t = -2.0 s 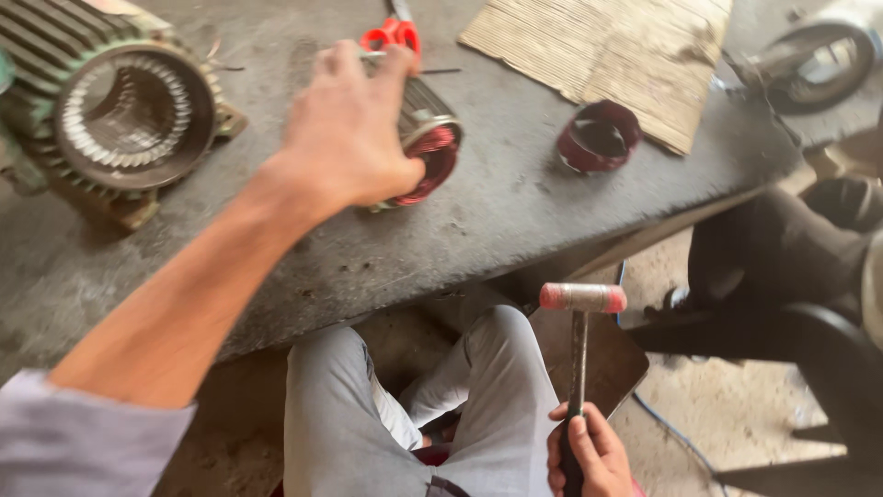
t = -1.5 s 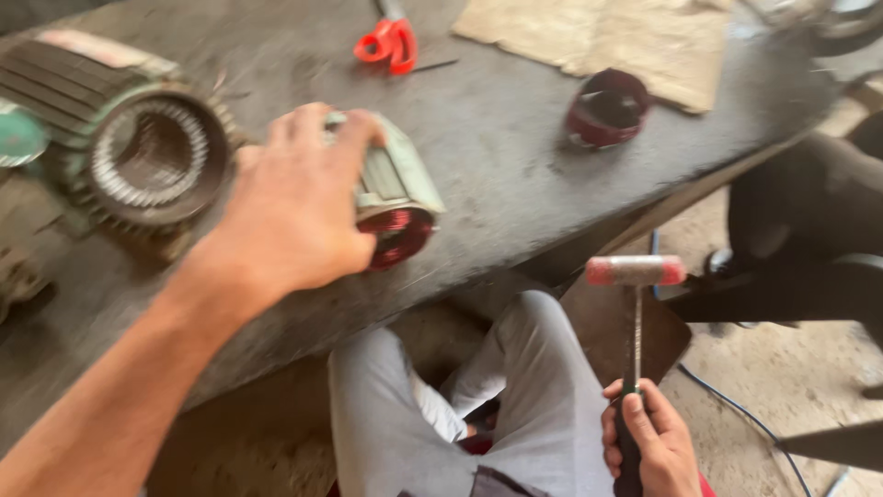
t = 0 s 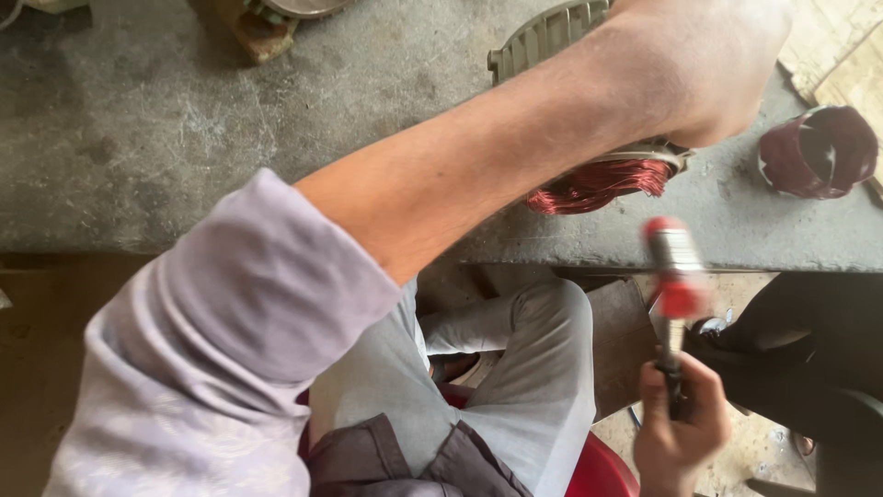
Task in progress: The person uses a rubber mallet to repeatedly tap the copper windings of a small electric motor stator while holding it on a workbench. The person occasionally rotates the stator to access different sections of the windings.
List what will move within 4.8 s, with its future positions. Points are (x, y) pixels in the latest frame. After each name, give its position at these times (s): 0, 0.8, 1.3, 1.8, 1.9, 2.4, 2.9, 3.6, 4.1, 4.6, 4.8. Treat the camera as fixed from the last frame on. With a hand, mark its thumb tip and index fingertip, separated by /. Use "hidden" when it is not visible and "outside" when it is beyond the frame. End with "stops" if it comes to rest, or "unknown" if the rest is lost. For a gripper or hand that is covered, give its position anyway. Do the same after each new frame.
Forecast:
red-tipped mallet with black grip: (672, 324) (718, 216) stops
small motor stator with copper windings: (586, 104) (573, 128) (574, 128) (568, 128) (567, 128) (573, 123) (566, 119) (562, 117) (572, 117) stops
left hand: (717, 90)/(713, 84) (693, 112)/(670, 115) (701, 111)/(677, 112) unknown
right hand: (654, 363)/(670, 351) (559, 234)/(571, 207) (546, 252)/(558, 219) (518, 267)/(542, 228) (517, 261)/(543, 225) (527, 196)/(552, 180) (523, 204)/(527, 193) (527, 217)/(535, 198) (595, 206)/(616, 217) (601, 212)/(622, 204) (613, 227)/(631, 211)

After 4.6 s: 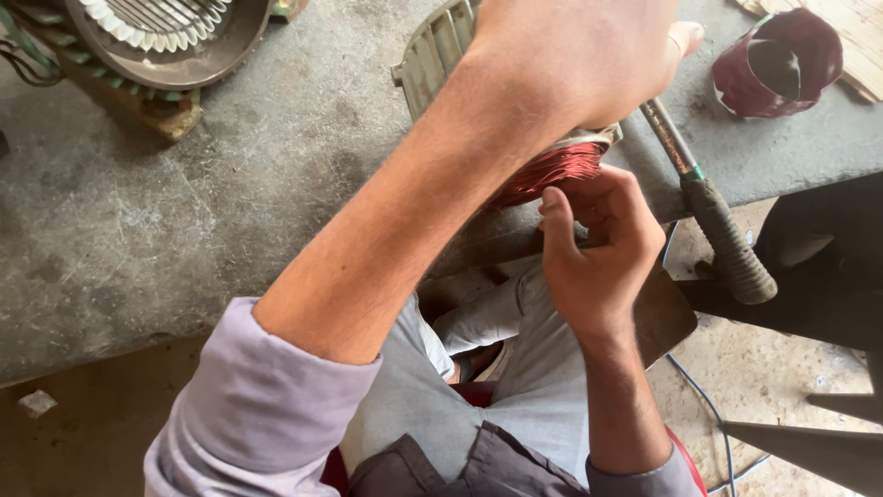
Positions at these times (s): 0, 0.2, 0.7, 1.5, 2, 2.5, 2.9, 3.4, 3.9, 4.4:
red-tipped mallet with black grip: (683, 162) (683, 162) (685, 164) (690, 279) (676, 272) (628, 240) (619, 232) (664, 267) (622, 234) (729, 260)
small motor stator with copper windings: (508, 99) (504, 99) (525, 94) (552, 63) (560, 53) (560, 50) (563, 47) (563, 44) (561, 45) (568, 40)
left hand: (697, 33)/(649, 24) (688, 35)/(636, 32) (706, 36)/(663, 26) (743, 7)/(689, 9) outside outside outside outside outside outside
right hand: (552, 189)/(570, 176) (567, 201)/(579, 181) (698, 242)/(730, 201) (606, 348)/(635, 334) (618, 312)/(657, 305) (601, 297)/(636, 285) (600, 305)/(628, 290) (604, 294)/(633, 284) (600, 295)/(627, 288) (631, 305)/(660, 298)

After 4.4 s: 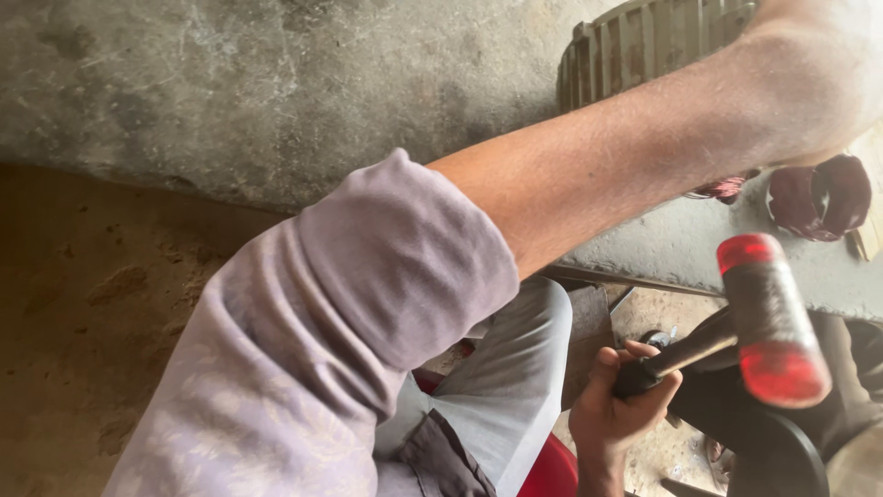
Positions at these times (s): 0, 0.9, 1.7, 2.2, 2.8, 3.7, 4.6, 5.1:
red-tipped mallet with black grip: (708, 338) (557, 298) (585, 303) (623, 274) (614, 283) (656, 301) (567, 285) (573, 277)
small motor stator with copper windings: (665, 91) (595, 118) (622, 112) (630, 106) (636, 97) (623, 95) (616, 96) (605, 107)
left hand: (866, 95)/(828, 75) (784, 101)/(746, 84) (774, 87)/(742, 100) (783, 86)/(764, 76) (764, 97)/(761, 75) (787, 68)/(774, 57) (766, 80)/(748, 76) (732, 108)/(714, 104)
right hand: (607, 347)/(633, 350) (547, 343)/(568, 336) (548, 327)/(562, 325) (557, 334)/(571, 334) (537, 349)/(546, 340) (531, 351)/(541, 343) (490, 355)/(496, 346) (475, 361)/(481, 351)

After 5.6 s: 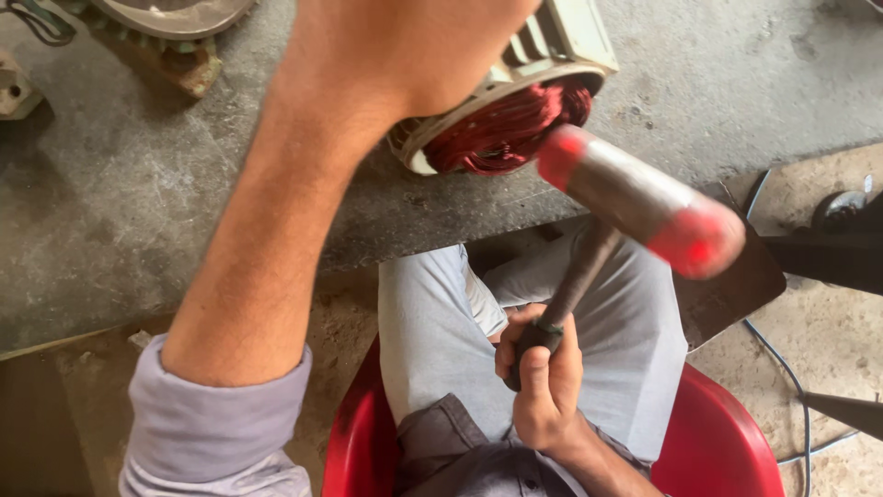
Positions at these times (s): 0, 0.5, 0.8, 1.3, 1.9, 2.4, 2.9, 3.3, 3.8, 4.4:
red-tipped mallet with black grip: (590, 260) (537, 237) (535, 238) (587, 226) (649, 220) (660, 237) (717, 264) (723, 231) (637, 220) (621, 213)
small motor stator with copper windings: (497, 69) (517, 66) (517, 56) (522, 53) (556, 31) (563, 14) (584, 2) outside outside outside
left hand: (496, 49)/(489, 52) (518, 49)/(506, 53) (523, 45)/(510, 48) (541, 31)/(525, 36) outside outside outside outside outside outside
right hand: (534, 343)/(514, 317) (525, 323)/(522, 312) (536, 314)/(537, 298) (566, 316)/(563, 300) (594, 312)/(583, 299) (638, 335)/(630, 308) (654, 315)/(654, 289) (648, 310)/(639, 287) (606, 320)/(577, 305) (590, 315)/(562, 302)

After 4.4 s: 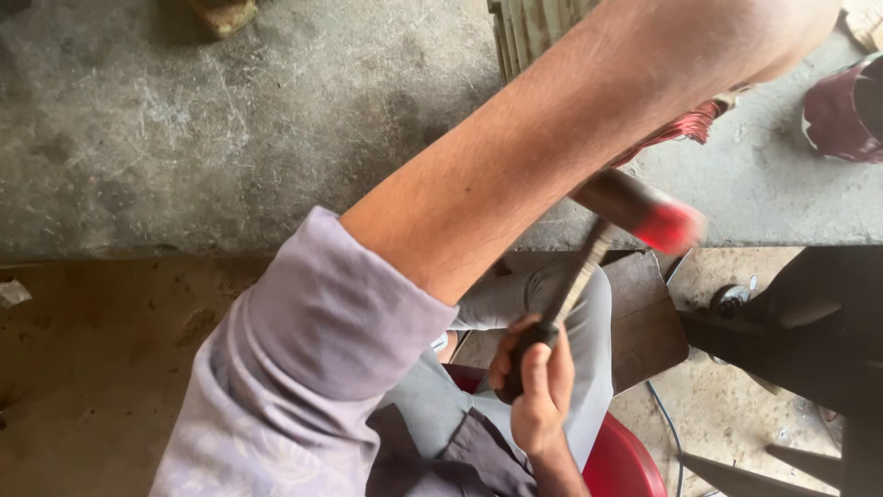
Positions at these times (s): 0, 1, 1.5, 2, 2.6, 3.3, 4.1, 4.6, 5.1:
red-tipped mallet with black grip: (588, 262) (655, 294) (648, 251) (657, 265) (680, 301) (628, 307) (826, 256) (768, 177) (790, 188)
small motor stator with copper windings: (610, 58) (635, 57) (640, 58) (637, 50) (560, 73) (568, 60) stops
left hand: (777, 70)/(735, 63) (801, 61)/(752, 54) (809, 56)/(757, 49) (785, 49)/(732, 46) (714, 26)/(659, 30) outside outside outside outside
right hand: (546, 349)/(519, 332) (642, 342)/(658, 322) (648, 313)/(664, 316) (655, 330)/(660, 319) (639, 384)/(606, 362) (574, 347)/(549, 305) (732, 336)/(684, 315) (742, 220)/(828, 196) (542, 149)/(722, 84)

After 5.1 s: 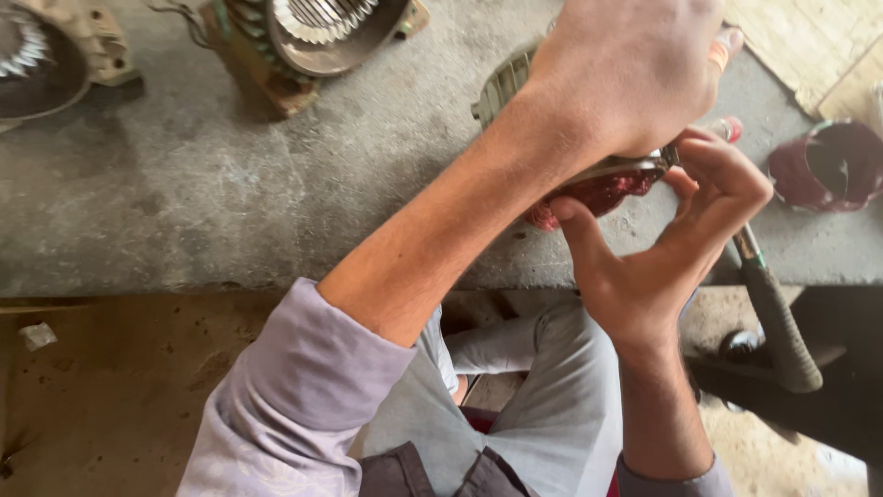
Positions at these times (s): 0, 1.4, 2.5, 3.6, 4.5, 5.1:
left hand: (745, 34)/(697, 28) (738, 43)/(680, 46) (720, 58)/(676, 52) (729, 46)/(674, 43) (718, 62)/(659, 69) (720, 93)/(672, 87)
right hand: (549, 206)/(690, 158) (630, 179)/(618, 195) (577, 190)/(608, 198) (658, 220)/(684, 208) (559, 217)/(578, 210) (601, 330)/(609, 325)

